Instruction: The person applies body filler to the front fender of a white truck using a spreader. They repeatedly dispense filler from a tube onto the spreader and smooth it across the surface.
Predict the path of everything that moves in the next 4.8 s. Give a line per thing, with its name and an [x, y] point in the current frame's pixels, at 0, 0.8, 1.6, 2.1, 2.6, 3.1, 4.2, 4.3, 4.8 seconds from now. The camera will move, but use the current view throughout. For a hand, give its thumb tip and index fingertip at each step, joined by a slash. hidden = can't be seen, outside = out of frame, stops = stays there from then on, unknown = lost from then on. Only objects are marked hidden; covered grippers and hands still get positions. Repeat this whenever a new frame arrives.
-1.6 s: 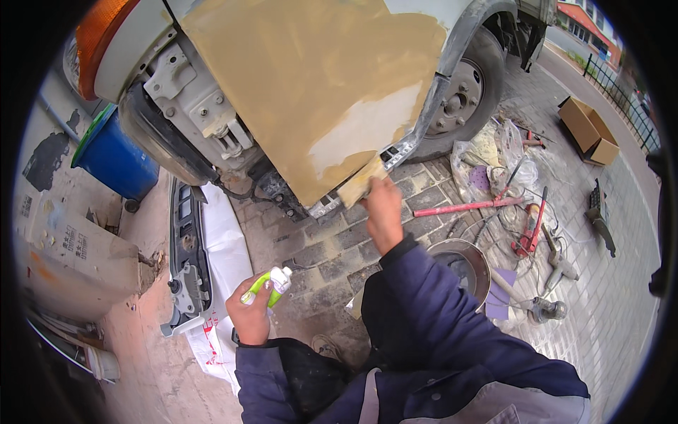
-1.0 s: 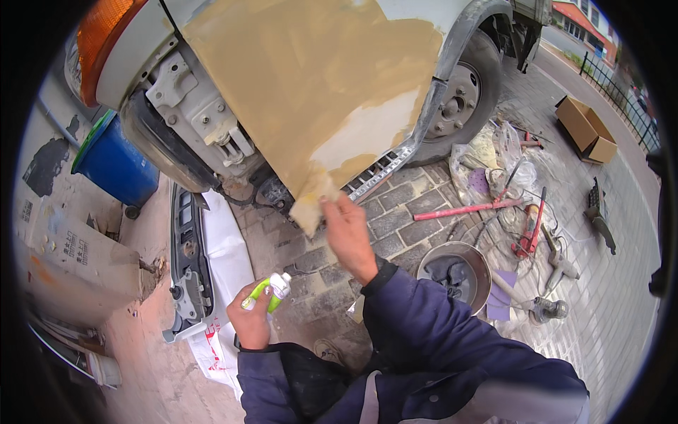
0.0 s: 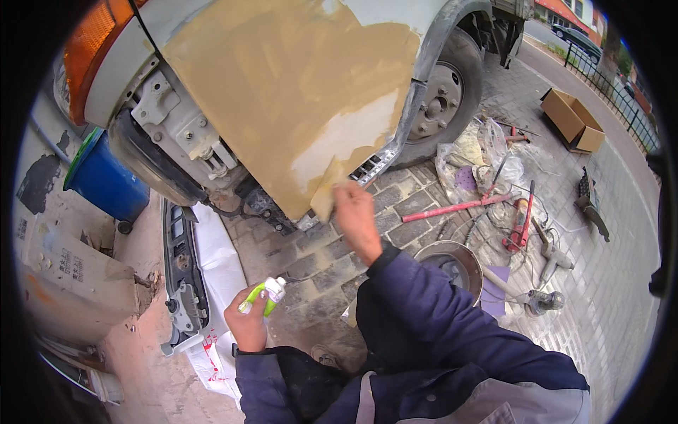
flat beige spreader: [328, 190] [349, 184] [360, 164] [371, 158] [386, 149] [344, 181] [287, 199] [334, 187] [299, 200]
right hand: [338, 186]/[335, 187] [357, 177]/[348, 177] [370, 150]/[362, 147] [377, 146]/[366, 150] [390, 139]/[383, 142] [354, 179]/[351, 173] [294, 228]/[295, 205] [338, 195]/[337, 184] [298, 219]/[303, 193]

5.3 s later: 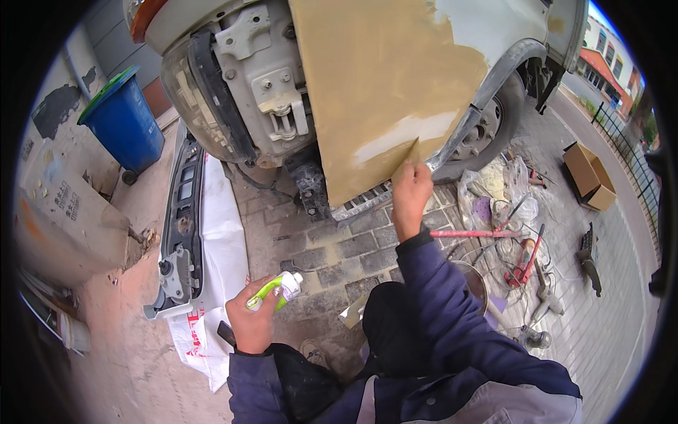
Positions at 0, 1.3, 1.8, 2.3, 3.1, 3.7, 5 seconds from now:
flat beige spreader: [409, 158] [429, 149] [304, 205] [325, 263] [351, 254] [428, 139] [337, 180]
right hand: [405, 164]/[402, 161] [428, 154]/[421, 156] [322, 220]/[320, 197] [331, 260]/[317, 256] [365, 244]/[353, 239] [420, 140]/[421, 136] [338, 203]/[343, 175]

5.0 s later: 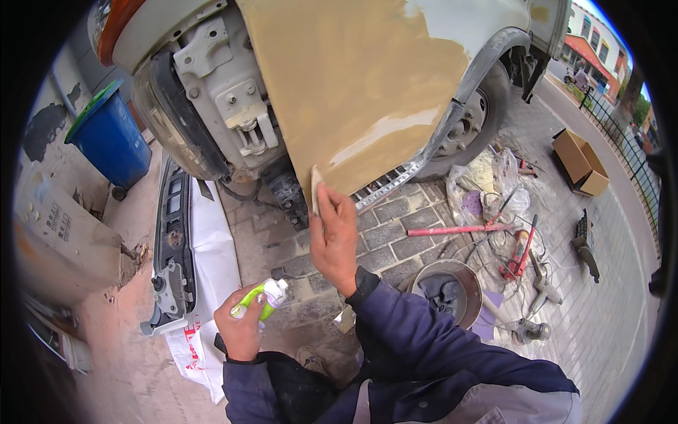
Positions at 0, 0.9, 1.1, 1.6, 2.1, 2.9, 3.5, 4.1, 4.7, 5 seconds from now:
green and white filler tube: [263, 297] [275, 290] [270, 294] [273, 295] stops
flat beige spreader: [316, 189] [424, 141] [441, 122] [367, 142] [395, 148] [408, 135] [312, 200] [359, 189] [374, 160] [400, 133]
right hand: [319, 212]/[322, 183] [426, 145]/[425, 133] [445, 119]/[436, 113] [360, 167]/[369, 139] [389, 160]/[393, 140] [405, 139]/[403, 130] [325, 218]/[321, 189] [358, 203]/[360, 180] [381, 172]/[385, 152] [394, 149]/[398, 129]

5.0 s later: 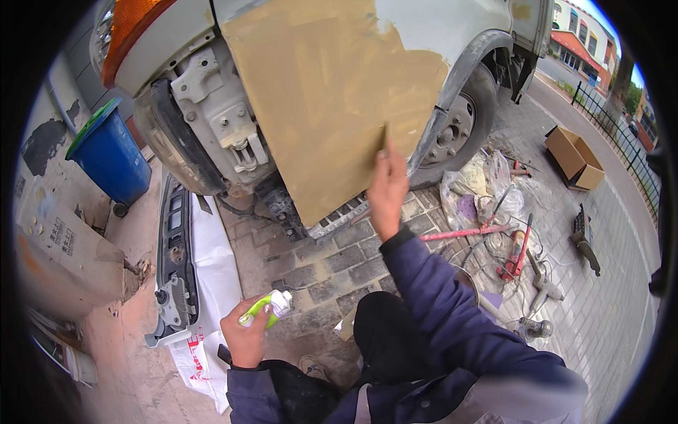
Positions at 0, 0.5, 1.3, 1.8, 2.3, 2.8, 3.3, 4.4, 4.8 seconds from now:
flat beige spreader: [386, 143] [421, 148] [400, 148] [404, 175] [406, 175] [415, 155] [407, 178] [405, 175] [402, 173]
right hand: [380, 159]/[383, 140] [420, 143]/[415, 135] [402, 158]/[397, 151] [413, 165]/[406, 161] [414, 168]/[406, 165] [414, 152]/[409, 147] [415, 170]/[407, 166] [414, 167]/[406, 164] [406, 162]/[398, 163]

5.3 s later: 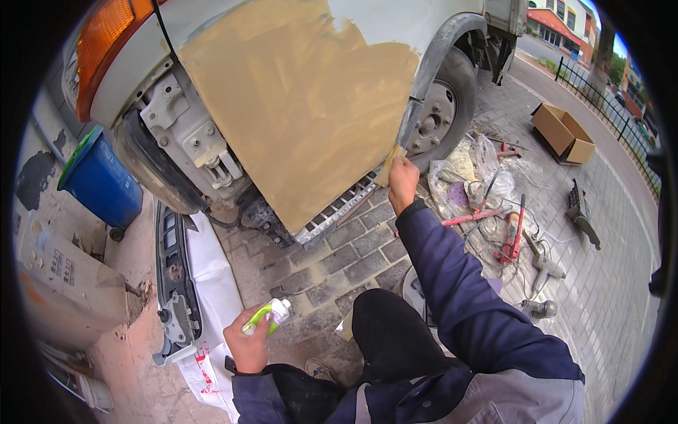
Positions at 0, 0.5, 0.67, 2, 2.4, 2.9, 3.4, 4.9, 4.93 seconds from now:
flat beige spreader: [390, 165] [394, 170] [391, 169] [381, 172] [374, 178] [376, 175] [368, 181] [387, 173] [387, 173]
right hand: [396, 156]/[388, 159] [401, 162]/[392, 160] [397, 162]/[389, 160] [387, 162]/[380, 163] [382, 173]/[375, 171] [382, 171]/[374, 171] [376, 173]/[370, 172] [393, 169]/[386, 166] [394, 169]/[387, 165]

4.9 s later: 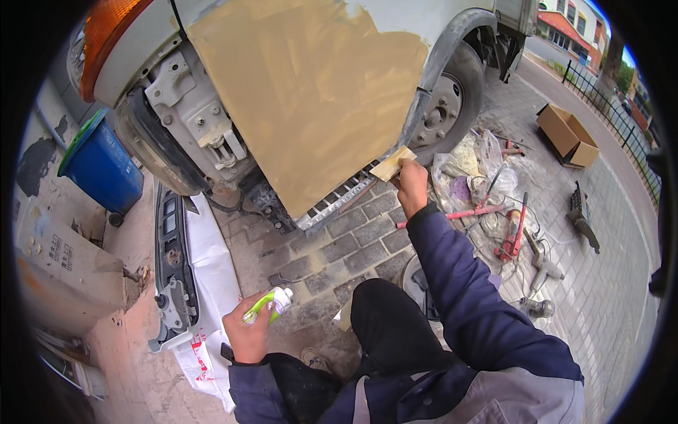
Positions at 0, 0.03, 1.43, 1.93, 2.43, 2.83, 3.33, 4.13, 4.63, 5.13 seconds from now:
green and white filler tube: [269, 303] [269, 303] [263, 306] [264, 306] [265, 306] [264, 306] [263, 308] [262, 315] [252, 311] [249, 310]
flat beige spreader: [392, 163] [392, 163] [315, 218] [308, 214] [322, 219] [304, 220] [303, 229] [297, 238] [292, 236] [296, 288]
right hand: [397, 158]/[391, 156] [399, 159]/[392, 155] [324, 213]/[316, 213] [310, 205]/[302, 204] [330, 217]/[324, 216] [305, 215]/[298, 219] [310, 229]/[304, 229] [302, 239]/[295, 239] [300, 239]/[291, 238] [300, 286]/[292, 287]

